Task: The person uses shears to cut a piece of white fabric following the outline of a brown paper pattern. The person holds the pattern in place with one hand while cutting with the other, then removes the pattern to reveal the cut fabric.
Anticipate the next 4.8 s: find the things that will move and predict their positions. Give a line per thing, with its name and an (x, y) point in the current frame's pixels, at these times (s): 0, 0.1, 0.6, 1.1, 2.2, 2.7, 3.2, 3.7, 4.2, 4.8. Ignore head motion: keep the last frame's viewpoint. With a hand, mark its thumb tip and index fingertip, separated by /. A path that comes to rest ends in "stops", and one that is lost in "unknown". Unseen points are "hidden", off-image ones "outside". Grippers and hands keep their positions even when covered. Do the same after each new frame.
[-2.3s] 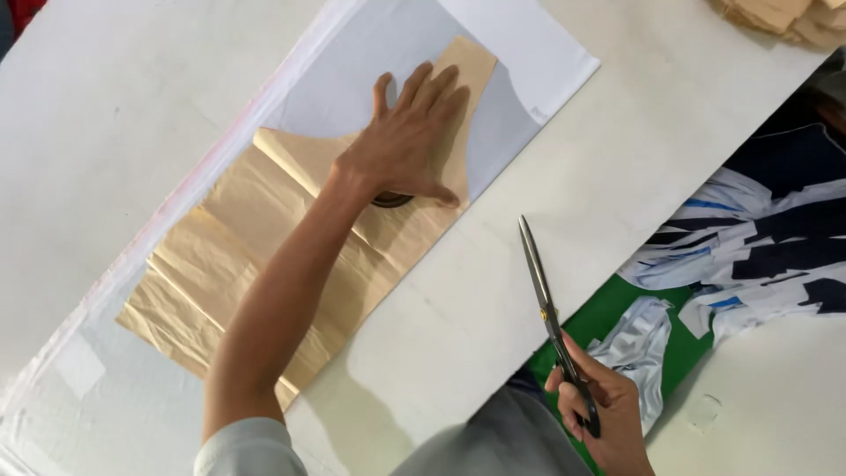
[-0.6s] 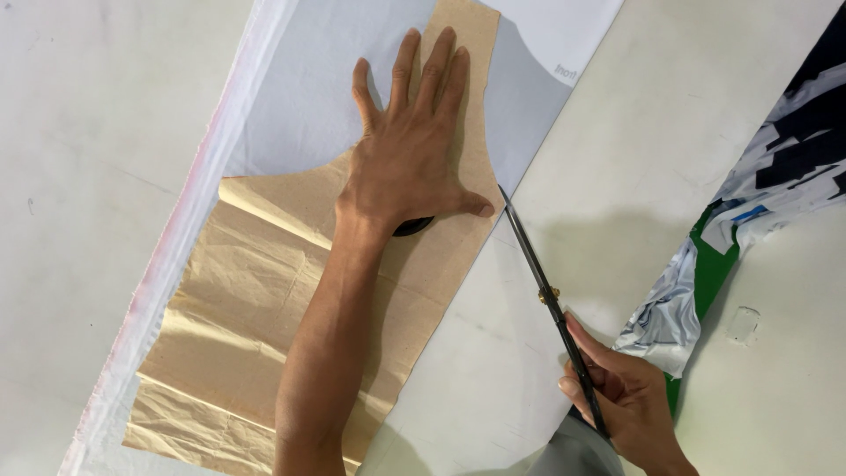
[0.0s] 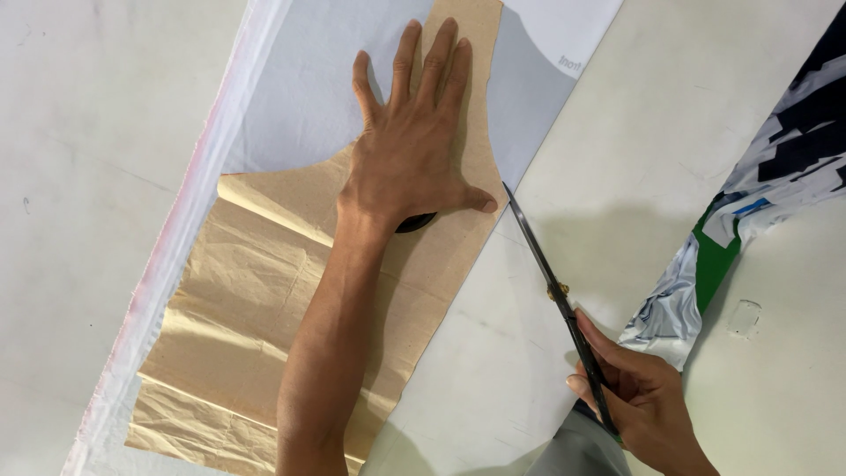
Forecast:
black tailor's shears: (560, 299) (561, 300) (548, 286) (542, 277) (525, 262) (516, 257) (510, 247) (572, 290) (758, 231) outside
left hand: (497, 213)/(463, 45) (498, 213)/(464, 43) (497, 216)/(463, 45) (495, 218)/(463, 46) (499, 216)/(473, 45) (502, 217)/(471, 43) (498, 214)/(471, 44) (498, 214)/(472, 42) (541, 100)/(483, 45) (444, 60)/(471, 36)
right hand: (572, 381)/(576, 318) (572, 380)/(575, 318) (553, 369)/(565, 303) (544, 357)/(559, 292) (517, 340)/(540, 277) (504, 335)/(528, 271) (505, 325)/(524, 263) (595, 377)/(594, 308) (798, 303)/(787, 245) outside

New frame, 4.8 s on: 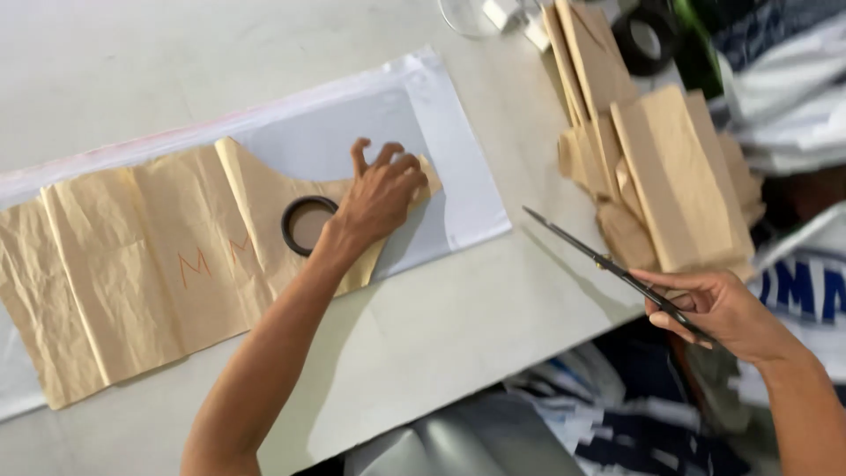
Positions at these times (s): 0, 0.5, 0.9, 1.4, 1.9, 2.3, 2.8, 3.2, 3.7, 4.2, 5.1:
black tailor's shears: (613, 268) (589, 140) (565, 124) (553, 121) (555, 118) (548, 119) (542, 123) (541, 125) (529, 127) (525, 127) (522, 130)
left hand: (395, 189)/(418, 190) (386, 196)/(410, 198) (409, 187)/(420, 202) (449, 232)/(419, 202) (446, 236)/(415, 204) (443, 246)/(415, 200) (445, 231)/(415, 206) (445, 240)/(415, 206) (444, 239)/(415, 207) (434, 237)/(415, 211) (403, 176)/(410, 204)
right hand: (650, 323)/(629, 270) (639, 144)/(600, 137) (620, 113)/(574, 114) (614, 103)/(564, 106) (615, 100)/(565, 103) (612, 101)/(558, 103) (602, 103)/(550, 106) (602, 105)/(550, 108) (586, 109)/(534, 111) (580, 108)/(527, 113) (578, 106)/(525, 112)

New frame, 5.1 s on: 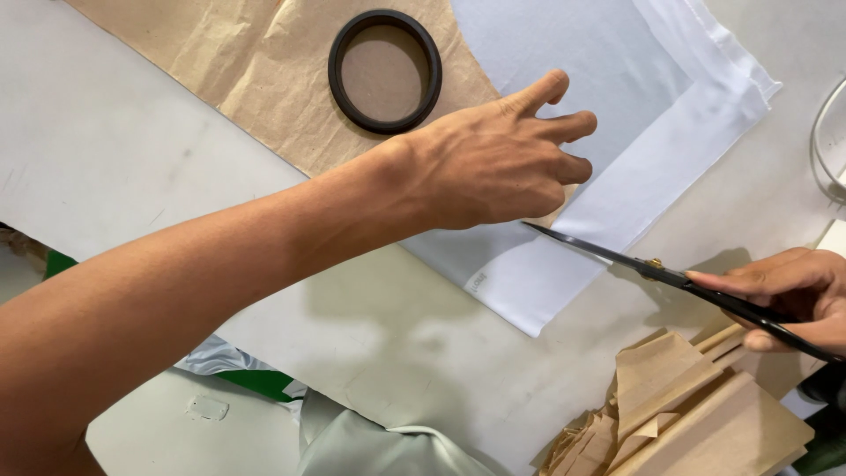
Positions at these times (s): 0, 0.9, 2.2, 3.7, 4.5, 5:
black tailor's shears: (664, 275) (654, 269) (640, 263) (627, 246) (629, 238) (625, 233)
left hand: (531, 166)/(494, 203) (526, 167)/(496, 204) (527, 170)/(504, 198) (527, 173)/(510, 202) (528, 169)/(518, 197) (524, 167)/(522, 191)
right hand: (738, 345)/(695, 270) (722, 338)/(674, 263) (713, 327)/(661, 255) (703, 310)/(647, 238) (711, 302)/(655, 233) (708, 294)/(650, 227)

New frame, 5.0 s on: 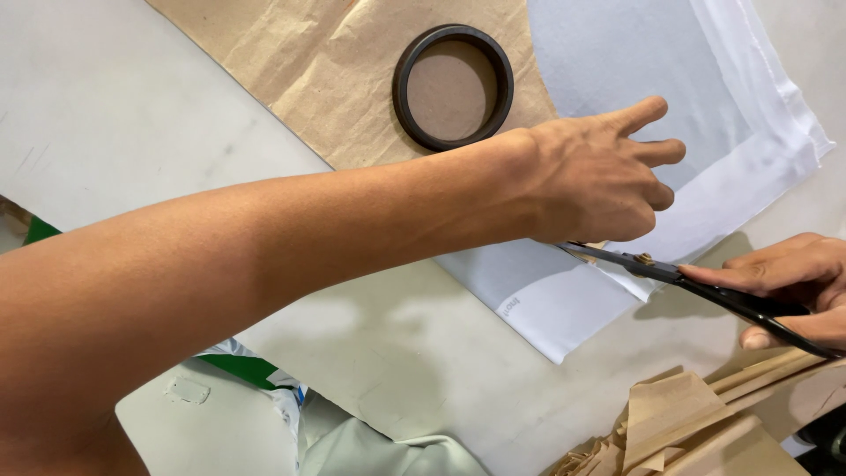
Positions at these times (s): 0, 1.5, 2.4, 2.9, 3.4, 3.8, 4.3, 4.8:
black tailor's shears: (660, 270) (659, 263) (581, 351) (506, 454) (519, 390) (505, 353) (511, 342) (519, 340)
small white and grey fabric offcut: (533, 286) (533, 286) (523, 327) (498, 342) stops
left hand: (572, 197)/(569, 220) (603, 205)/(587, 220) (574, 206)/(577, 222) (572, 224)/(547, 241) (576, 243)/(579, 250) (575, 235)/(581, 241) (584, 238)/(591, 242) (581, 240)/(588, 241)
right hand: (741, 341)/(687, 267) (743, 335)/(685, 257) (639, 428)/(598, 360) outside/(526, 463) (485, 456)/(517, 411) (476, 418)/(494, 368) (463, 402)/(499, 363) (466, 400)/(509, 362)

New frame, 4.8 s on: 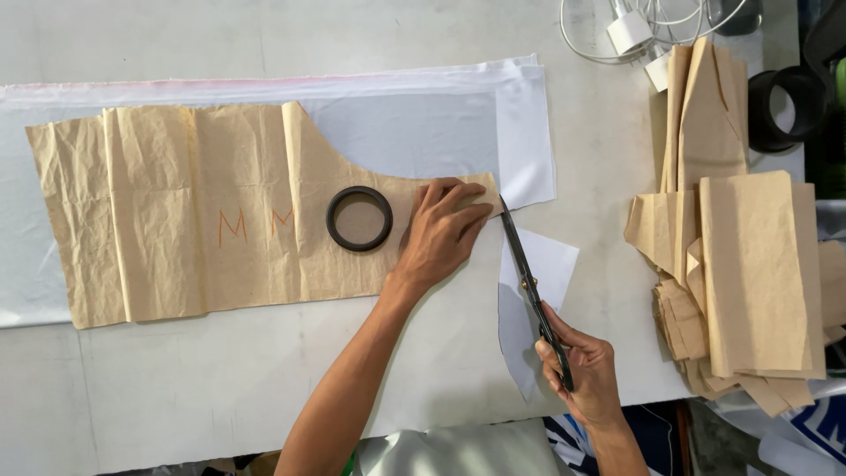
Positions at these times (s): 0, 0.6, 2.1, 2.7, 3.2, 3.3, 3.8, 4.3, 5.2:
black tailor's shears: (531, 288) (530, 289) (524, 269) (528, 263) (529, 261) (531, 262) (529, 255) (529, 253) (598, 182)
left hand: (485, 215)/(490, 212) (484, 213)/(489, 211) (482, 216)/(488, 214) (482, 215)/(488, 214) (483, 214)/(488, 213) (482, 214)/(489, 212) (484, 216)/(491, 209) (485, 217)/(491, 209) (505, 230)/(498, 208)
right hand: (539, 348)/(542, 306) (540, 351)/(545, 306) (529, 329)/(536, 286) (542, 318)/(541, 280) (539, 321)/(544, 276) (543, 319)/(544, 277) (540, 313)/(542, 278) (539, 311)/(541, 274) (661, 205)/(616, 178)

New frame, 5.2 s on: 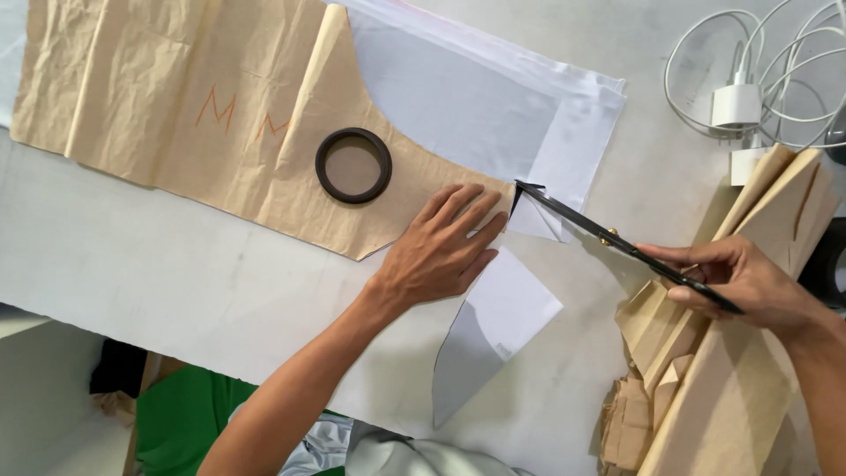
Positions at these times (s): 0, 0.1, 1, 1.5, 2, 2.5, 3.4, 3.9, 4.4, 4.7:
black tailor's shears: (617, 243) (619, 236) (620, 226) (614, 224) (613, 225) (601, 229) (586, 221) (573, 214) (568, 211) (559, 210)
left hand: (496, 245)/(500, 220) (494, 246)/(499, 219) (489, 238)/(496, 212) (489, 235)/(495, 213) (489, 236)/(495, 214) (489, 237)/(496, 214) stops
right hand: (670, 298)/(638, 248) (673, 286)/(637, 242) (683, 279)/(644, 224) (677, 277)/(638, 224) (678, 281)/(640, 227) (658, 283)/(626, 229) (641, 280)/(612, 223) (625, 273)/(595, 219) (621, 268)/(593, 215) (607, 270)/(581, 215)

